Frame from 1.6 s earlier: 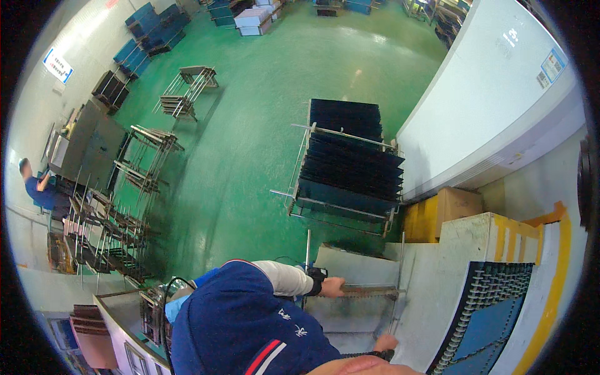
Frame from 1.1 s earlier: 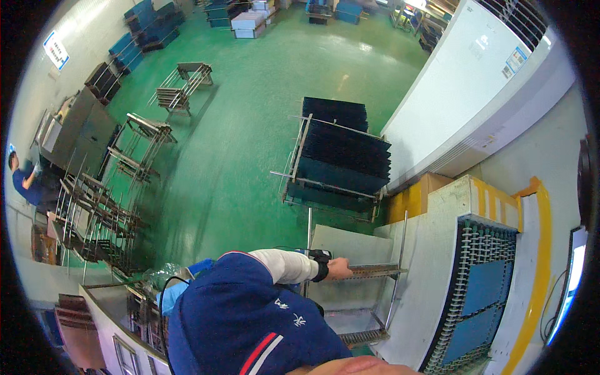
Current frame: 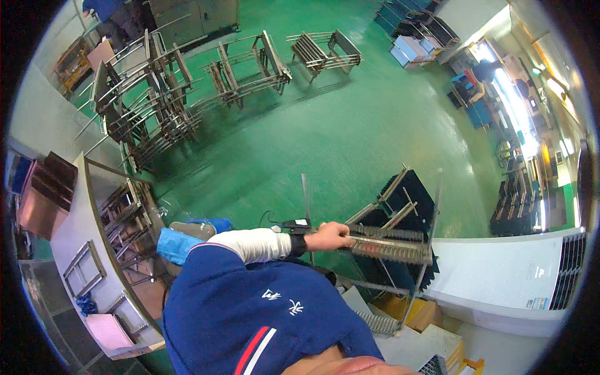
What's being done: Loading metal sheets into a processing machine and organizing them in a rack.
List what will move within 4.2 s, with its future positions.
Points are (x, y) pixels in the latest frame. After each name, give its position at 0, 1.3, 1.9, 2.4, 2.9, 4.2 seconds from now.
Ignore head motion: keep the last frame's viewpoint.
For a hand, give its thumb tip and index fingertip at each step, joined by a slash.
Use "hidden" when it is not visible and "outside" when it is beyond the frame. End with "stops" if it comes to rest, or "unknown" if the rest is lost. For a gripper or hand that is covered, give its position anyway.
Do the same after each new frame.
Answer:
empty metal rack: (373, 267) (332, 115) (346, 68) (330, 54) (327, 45) (334, 48)
left hand: (352, 241)/(343, 240) (304, 77)/(302, 83) (322, 29)/(320, 33) (305, 30)/(305, 32) (314, 36)/(314, 38) (294, 50)/(294, 51)
right hand: (372, 302)/(363, 300) (377, 147)/(370, 150) (378, 100)/(372, 103) (372, 61)/(368, 63) (359, 38)/(357, 41) (351, 94)/(351, 99)

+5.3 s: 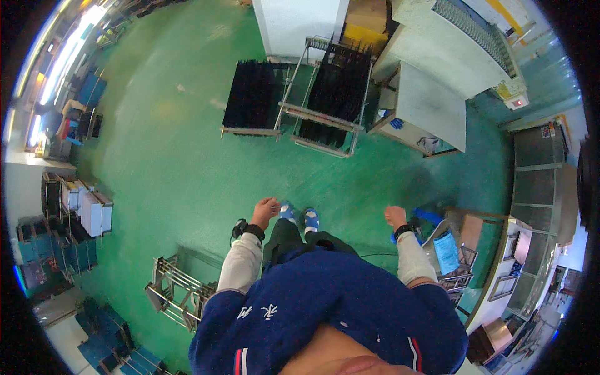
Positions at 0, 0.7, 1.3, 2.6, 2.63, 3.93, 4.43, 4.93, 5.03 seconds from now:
metal rack loaded with sheets: (333, 94) (333, 94) (333, 94) (354, 98) (356, 99) (432, 101) stops
left hand: (274, 199)/(276, 199) (274, 138)/(278, 140) (285, 119)/(290, 128) (292, 121)/(302, 127) (291, 120)/(302, 126) (398, 67)/(400, 72) (395, 75)/(391, 80) (367, 96)/(370, 100) (369, 98)/(370, 102)
right hand: (385, 213)/(385, 214) (379, 139)/(381, 139) (376, 69)/(377, 75) (393, 83)/(397, 92) (397, 85)/(400, 94) (463, 129)/(460, 134) (477, 118)/(477, 119) (462, 114)/(463, 108) (461, 115)/(462, 108)

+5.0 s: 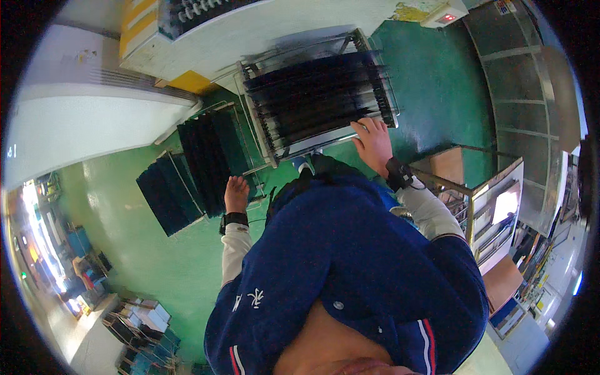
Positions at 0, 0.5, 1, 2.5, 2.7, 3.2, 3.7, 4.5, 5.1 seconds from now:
left hand: (229, 179)/(236, 176) (237, 182)/(243, 180) (242, 185)/(243, 192) (289, 203)/(284, 202) (280, 201)/(283, 200) (285, 203)/(286, 201) (279, 185)/(282, 183) (281, 202)/(284, 201) (274, 192)/(278, 191)
right hand: (358, 139)/(356, 124) (356, 139)/(354, 131) (348, 137)/(346, 135) outside outside outside (309, 71)/(295, 67) (336, 137)/(323, 130) (335, 132)/(329, 126)

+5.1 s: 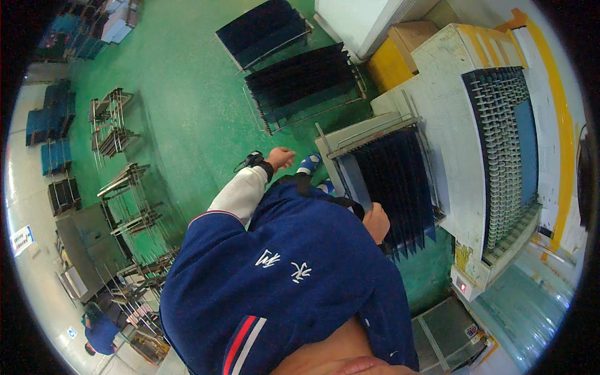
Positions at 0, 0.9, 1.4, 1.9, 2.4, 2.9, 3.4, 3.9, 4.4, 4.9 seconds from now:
blue metal sheet: (361, 187) (448, 218) (507, 206) (523, 202) (519, 204) (523, 185) stops
left hand: (294, 152)/(293, 155) (302, 154)/(301, 157) (299, 156)/(297, 157) (299, 161)/(296, 162) (297, 168)/(293, 166) (300, 170)/(296, 171) (310, 165)/(304, 165) (294, 172)/(290, 176) (294, 163)/(293, 169) (295, 156)/(294, 160)
right hand: (370, 210)/(374, 205) (465, 253)/(466, 249) (472, 233)/(471, 231) (480, 205)/(476, 202) (481, 203)/(476, 201) (423, 187)/(426, 187) (425, 187)/(429, 188) stops

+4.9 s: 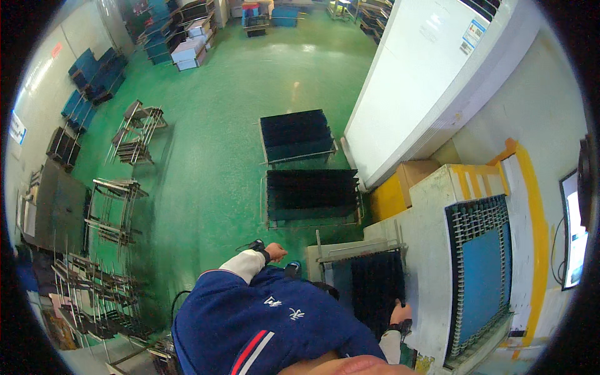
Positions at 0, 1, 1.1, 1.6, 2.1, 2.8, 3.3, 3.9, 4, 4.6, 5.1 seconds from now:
left hand: (286, 253)/(284, 256) (283, 248)/(280, 250) (282, 248)/(280, 251) (282, 248)/(279, 251) (282, 248)/(279, 251) (285, 261)/(283, 259) (287, 268)/(287, 266) (283, 254)/(280, 255) (285, 257)/(282, 257) (286, 268)/(285, 267) (284, 268)/(285, 267)

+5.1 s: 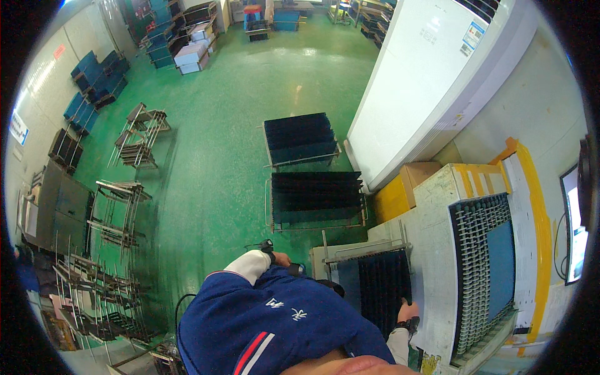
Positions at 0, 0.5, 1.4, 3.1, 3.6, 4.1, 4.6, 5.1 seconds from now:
blue metal sheet: hidden hidden hidden (406, 284) (470, 302) (474, 282) (481, 278) (481, 277)
left hand: (290, 269)/(290, 269) (283, 267)/(284, 264) (286, 264)/(284, 262) (282, 275)/(279, 274) (290, 270)/(286, 268) stops
right hand: (404, 301)/(410, 304) (405, 300)/(410, 304) (405, 300)/(410, 304) (410, 308)/(413, 312) (464, 338)/(462, 338) (455, 301)/(449, 297) (463, 288)/(471, 287) (465, 288)/(474, 286)

